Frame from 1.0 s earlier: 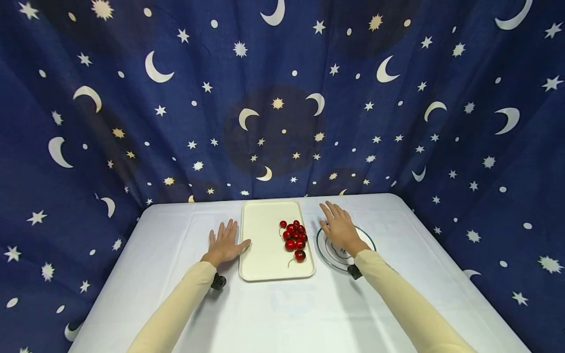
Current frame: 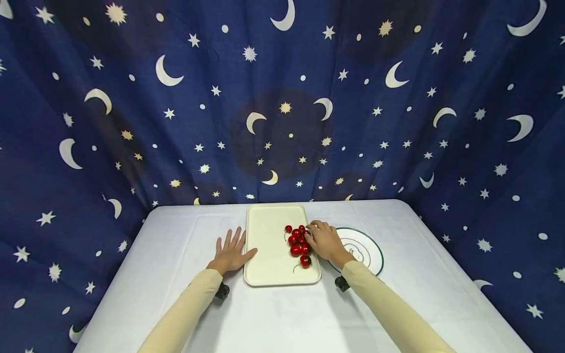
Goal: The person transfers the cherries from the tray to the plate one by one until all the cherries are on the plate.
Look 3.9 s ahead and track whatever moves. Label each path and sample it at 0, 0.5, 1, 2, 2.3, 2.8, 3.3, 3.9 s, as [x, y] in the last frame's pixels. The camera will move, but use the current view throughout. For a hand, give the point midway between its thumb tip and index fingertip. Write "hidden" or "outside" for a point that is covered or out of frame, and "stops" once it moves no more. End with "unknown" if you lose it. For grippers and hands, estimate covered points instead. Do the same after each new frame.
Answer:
red cherry: [306, 234] [306, 234] [312, 226] [338, 231] [339, 233] hidden hidden [345, 238]
right hand: [316, 231] [314, 235] [320, 225] [345, 231] [349, 234] [343, 232] [325, 230] [312, 237]

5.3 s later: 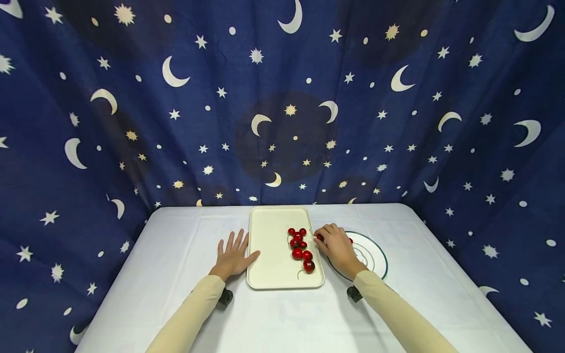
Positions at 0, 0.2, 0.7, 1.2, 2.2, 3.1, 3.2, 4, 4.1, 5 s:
small red cherry: [320, 237] [324, 236] [333, 237] [339, 238] hidden [345, 242] stops
small red cherry: [303, 231] [303, 231] [303, 231] [303, 231] [303, 231] hidden hidden [306, 233] [308, 231] [331, 232]
right hand: [324, 238] [329, 237] [340, 238] [348, 239] [334, 234] [311, 237] [312, 238] [314, 235] [316, 232] [340, 232]

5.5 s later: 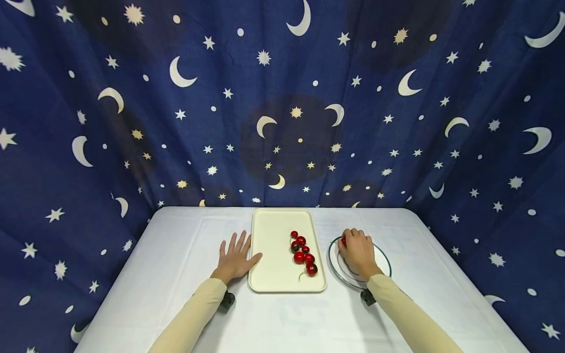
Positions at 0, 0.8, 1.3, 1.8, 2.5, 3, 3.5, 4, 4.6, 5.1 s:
red cherry: [301, 240] [301, 240] [301, 240] [301, 240] [301, 238] [308, 234] [322, 229] [334, 232] [344, 238] [344, 240]
right hand: [352, 240] [350, 241] [339, 233] [316, 234] [307, 238] [311, 232] [327, 228] [341, 231] [351, 238] [352, 240]

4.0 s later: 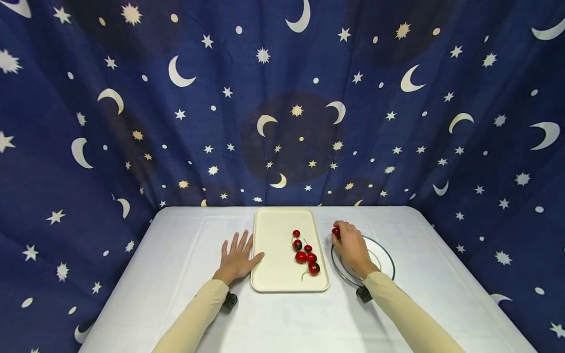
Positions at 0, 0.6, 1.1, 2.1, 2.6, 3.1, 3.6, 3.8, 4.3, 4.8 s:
red cherry: [336, 231] [346, 237] [346, 239] [351, 239] stops
small red cherry: [296, 233] [296, 233] [296, 233] [296, 233] [296, 233] [296, 234] [300, 232] [306, 229] [323, 230] [340, 232]
right hand: [344, 230] [354, 237] [354, 239] [321, 230] [301, 232] [301, 237] [307, 234] [313, 232] [332, 231] [347, 232]

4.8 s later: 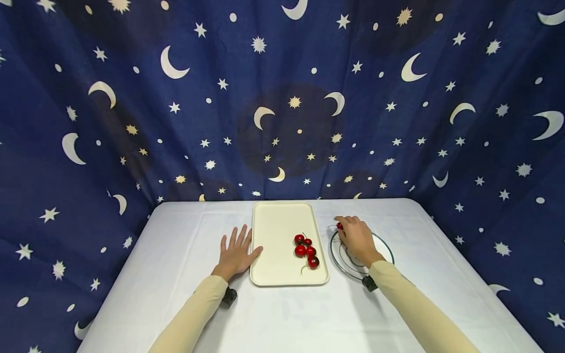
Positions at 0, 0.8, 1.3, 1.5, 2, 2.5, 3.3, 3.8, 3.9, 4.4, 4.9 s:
small red cherry: [340, 227] [349, 232] stops
dark red cherry: [299, 239] [299, 239] [299, 239] [299, 239] [299, 239] [299, 239] [299, 236] [301, 231] [303, 228] [314, 225] [333, 227]
right hand: [347, 226] [358, 233] [349, 229] [340, 227] [316, 226] [300, 233] [302, 239] [305, 233] [307, 230] [318, 225] [338, 227]

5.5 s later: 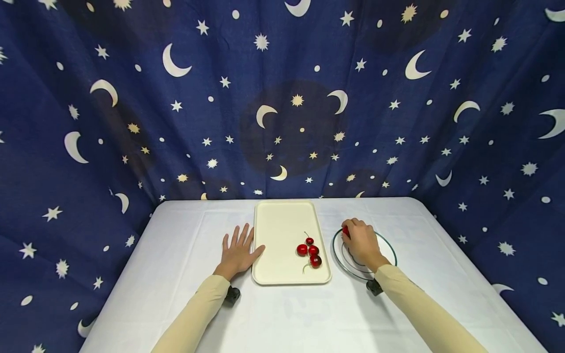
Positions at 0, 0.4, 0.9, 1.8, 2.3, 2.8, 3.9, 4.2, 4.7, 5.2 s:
small red cherry: [309, 241] [309, 241] [309, 241] [309, 241] [309, 242] [310, 241] [312, 238] [317, 233] [333, 231] [343, 233]
right hand: [353, 231] [353, 232] [347, 227] [315, 236] [314, 239] [316, 240] [317, 242] [322, 235] [338, 233] [350, 234]

